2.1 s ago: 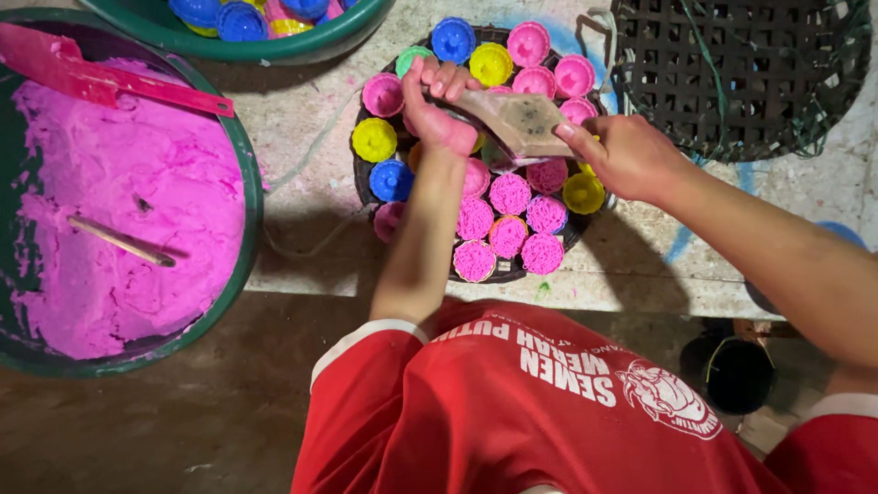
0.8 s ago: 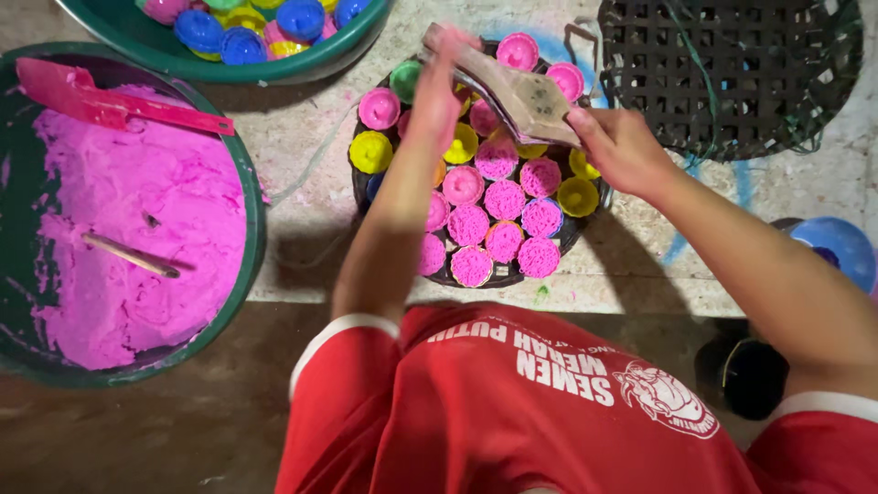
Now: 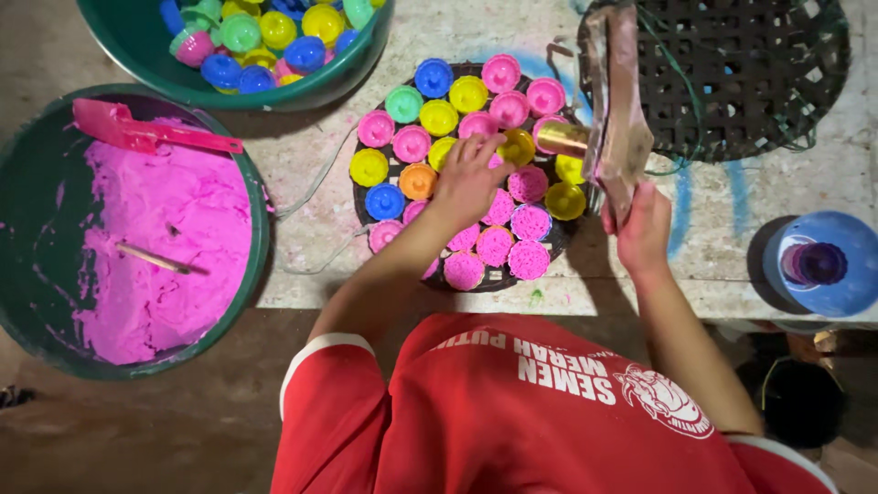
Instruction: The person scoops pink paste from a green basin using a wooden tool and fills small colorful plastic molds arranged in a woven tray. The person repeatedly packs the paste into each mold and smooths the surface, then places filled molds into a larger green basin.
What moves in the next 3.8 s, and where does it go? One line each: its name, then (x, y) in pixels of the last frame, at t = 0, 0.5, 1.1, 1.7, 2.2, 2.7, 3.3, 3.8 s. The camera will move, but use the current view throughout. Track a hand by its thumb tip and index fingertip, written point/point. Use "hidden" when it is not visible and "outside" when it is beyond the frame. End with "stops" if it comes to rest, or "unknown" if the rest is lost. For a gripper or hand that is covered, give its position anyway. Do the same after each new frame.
wooden dough press with brass nozzle: (617, 137) (690, 200) outside (122, 474) outside outside outside outside
thin wooden spatula stick: (152, 258) (152, 258) (152, 258) (152, 258) (190, 257) (119, 264) (164, 294) (176, 315)
left hand: (491, 182)/(511, 163) (494, 206)/(514, 175) outside (119, 450)/(147, 426) outside outside outside outside
right hand: (653, 182)/(608, 195) (715, 262)/(661, 243) outside (198, 373)/(185, 386) (165, 307)/(171, 287) (47, 366)/outside (107, 380)/(13, 365) (167, 375)/(63, 375)

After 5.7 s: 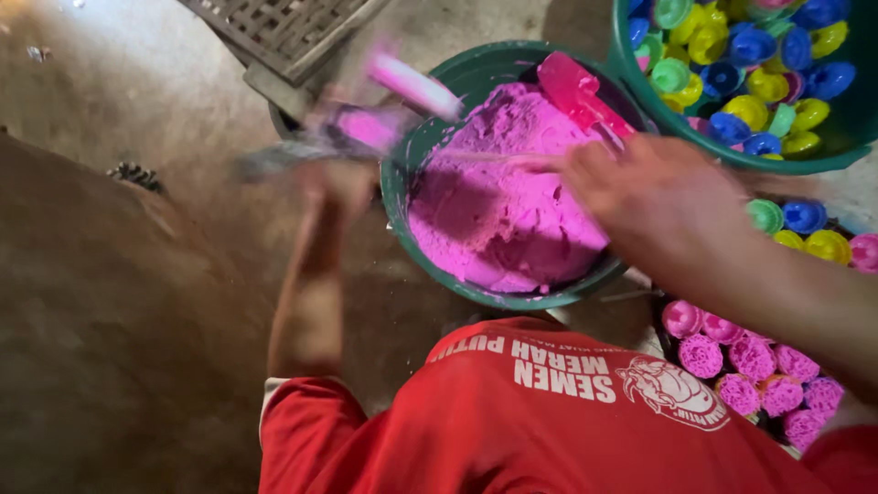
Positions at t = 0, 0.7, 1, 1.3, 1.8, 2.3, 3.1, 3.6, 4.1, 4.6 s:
wooden dough press with brass nozzle: (364, 121) (709, 289) (729, 333) (811, 344) outside outside outside outside outside outside
left hand: (347, 114)/(365, 122) (621, 321)/(646, 273) (730, 358)/(749, 330) (796, 377)/(822, 349) outside (857, 178)/(869, 201) (744, 291)/(795, 273) (723, 288)/(725, 289) (777, 260)/(794, 260) (723, 204)/(721, 196)
right hand: (590, 199)/(564, 172) outside/(850, 165) (787, 372)/(825, 344) (872, 381)/(836, 325) outside outside/(867, 394) outside outside outside/(828, 378) outside/(863, 395)

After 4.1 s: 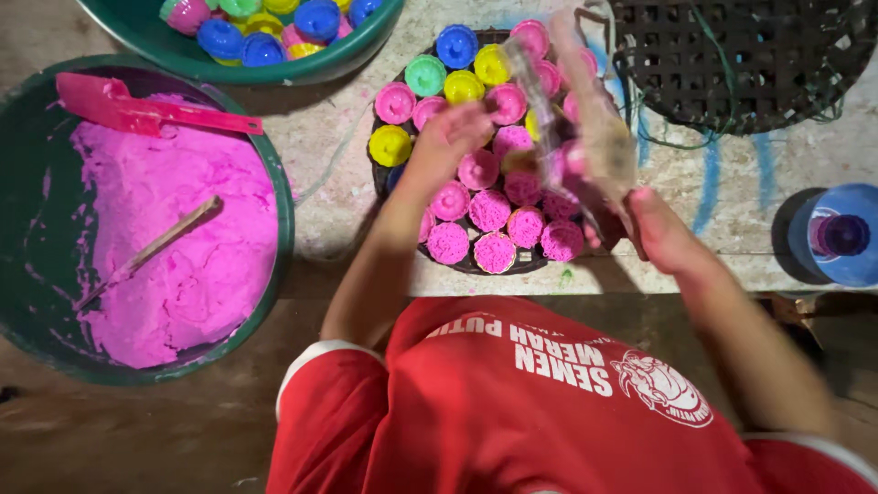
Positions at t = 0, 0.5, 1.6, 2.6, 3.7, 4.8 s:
wooden dough press with brass nozzle: (590, 154) (587, 142) (534, 155) (522, 151) (526, 123) (461, 187)
left hand: (475, 127)/(492, 112) (394, 112)/(396, 96) (387, 82)/(419, 99) (400, 84)/(424, 102) (414, 54)/(449, 59) (359, 134)/(378, 161)
right hand: (636, 188)/(577, 198) (633, 154)/(603, 196) (581, 165)/(596, 214) (560, 162)/(584, 197) (572, 136)/(580, 168) (500, 188)/(515, 204)

